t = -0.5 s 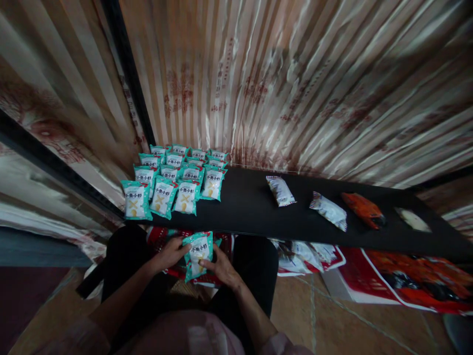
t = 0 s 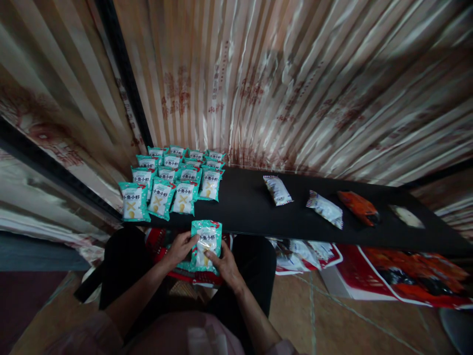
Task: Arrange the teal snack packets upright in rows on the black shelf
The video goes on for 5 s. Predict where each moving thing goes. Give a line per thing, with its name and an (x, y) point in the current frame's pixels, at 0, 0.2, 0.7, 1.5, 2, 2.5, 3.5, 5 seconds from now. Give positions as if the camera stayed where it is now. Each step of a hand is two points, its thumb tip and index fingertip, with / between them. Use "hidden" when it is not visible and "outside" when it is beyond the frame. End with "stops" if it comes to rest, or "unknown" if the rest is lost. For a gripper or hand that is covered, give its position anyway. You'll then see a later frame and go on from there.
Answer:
teal snack packet: (205, 246) (210, 240) (218, 233) (220, 224) (224, 219) (226, 211) (239, 193) (261, 177)
teal snack packet: (211, 183) (211, 183) (211, 183) (211, 183) (211, 183) (211, 183) (211, 183) (230, 196)
left hand: (200, 237)/(201, 240) (204, 241)/(206, 239) (212, 247)/(211, 239) (215, 236)/(213, 230) (216, 231)/(215, 222) (214, 221)/(214, 214) (217, 201)/(213, 189) (229, 207)/(228, 192)
right hand: (207, 252)/(210, 241) (211, 245)/(215, 238) (219, 238)/(221, 233) (225, 239)/(221, 233) (233, 228)/(224, 224) (232, 218)/(227, 218) (243, 201)/(240, 200) (261, 185)/(260, 185)

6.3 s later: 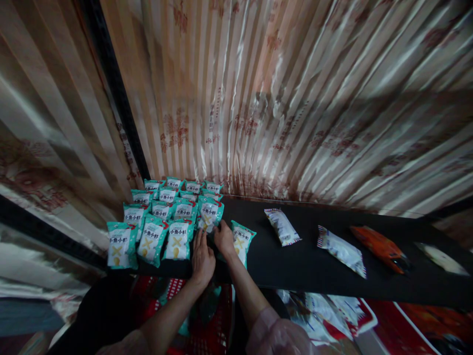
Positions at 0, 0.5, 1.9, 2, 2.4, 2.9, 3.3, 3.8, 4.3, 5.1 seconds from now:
left hand: (206, 249)/(207, 232) (205, 250)/(207, 231) (213, 256)/(217, 243) (216, 259)/(220, 245) (222, 269)/(226, 253) (217, 264)/(220, 249) (212, 242)/(209, 230) (213, 239)/(210, 228) (213, 239)/(212, 226) (209, 240)/(210, 223)
right hand: (216, 227)/(214, 225) (216, 228)/(220, 217) (249, 250)/(256, 241) (248, 251)/(255, 243) (248, 255)/(254, 248) (244, 255)/(251, 243) (223, 226)/(227, 216) (220, 222)/(219, 216) stops

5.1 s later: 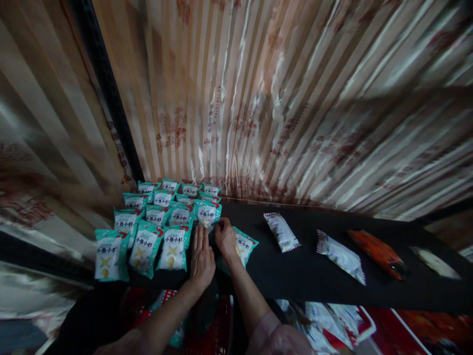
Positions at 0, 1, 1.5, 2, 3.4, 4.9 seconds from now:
teal snack packet: (242, 248) (242, 248) (242, 248) (242, 248) (229, 246) (203, 231)
left hand: (207, 248)/(207, 229) (205, 243)/(205, 225) (205, 243)/(205, 224) (205, 242)/(205, 224) (208, 238)/(205, 223) (203, 268)/(201, 247)
right hand: (220, 225)/(217, 222) (215, 216)/(216, 212) unknown

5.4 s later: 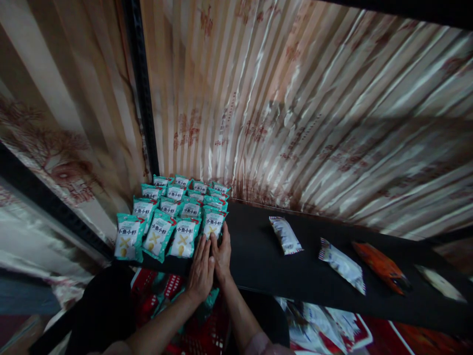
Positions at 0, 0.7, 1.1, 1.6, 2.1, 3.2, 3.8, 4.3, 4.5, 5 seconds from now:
right hand: (215, 235)/(223, 223) (213, 238)/(220, 227) (216, 243)/(223, 231) (196, 267)/(194, 254) (192, 263)/(190, 250) (191, 263)/(190, 249) (192, 264)/(190, 250) (193, 266)/(190, 250) (193, 267)/(190, 251) (170, 246)/(165, 231)

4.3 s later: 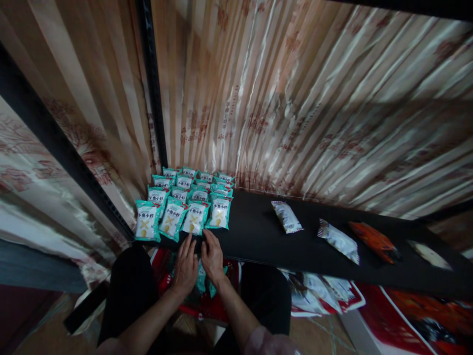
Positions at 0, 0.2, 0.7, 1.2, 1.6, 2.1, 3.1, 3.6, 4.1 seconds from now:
left hand: (194, 255)/(196, 241) (192, 256)/(194, 242) (169, 243)/(170, 229) (158, 233)/(153, 219) (158, 231)/(153, 217) (155, 230)/(153, 215) (158, 217)/(163, 205) (169, 198)/(174, 189) (175, 193)/(178, 183)
right hand: (206, 243)/(202, 230) (206, 243)/(203, 230) (186, 225)/(181, 212) (158, 218)/(152, 207) (155, 217)/(150, 206) (168, 194)/(163, 187) (168, 191)/(163, 185) (176, 184)/(172, 180) unknown

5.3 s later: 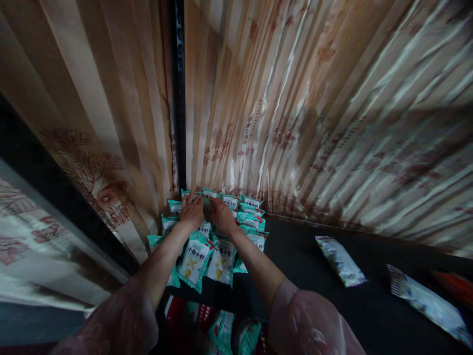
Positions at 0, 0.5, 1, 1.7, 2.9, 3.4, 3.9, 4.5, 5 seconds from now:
left hand: (200, 208)/(203, 199) (211, 198)/(208, 199) (206, 199)/(206, 201) (197, 203)/(205, 201) (197, 201)/(204, 200) (197, 201)/(204, 200) (197, 201)/(204, 201) (206, 218)/(211, 219) (209, 238)/(211, 235)
right hand: (214, 208)/(208, 200) (219, 205)/(213, 200) (216, 206)/(210, 203) (215, 206)/(211, 204) (208, 199)/(207, 198) (207, 201)/(205, 195) (208, 197)/(211, 193) (215, 212)/(214, 224) (210, 214)/(208, 229)

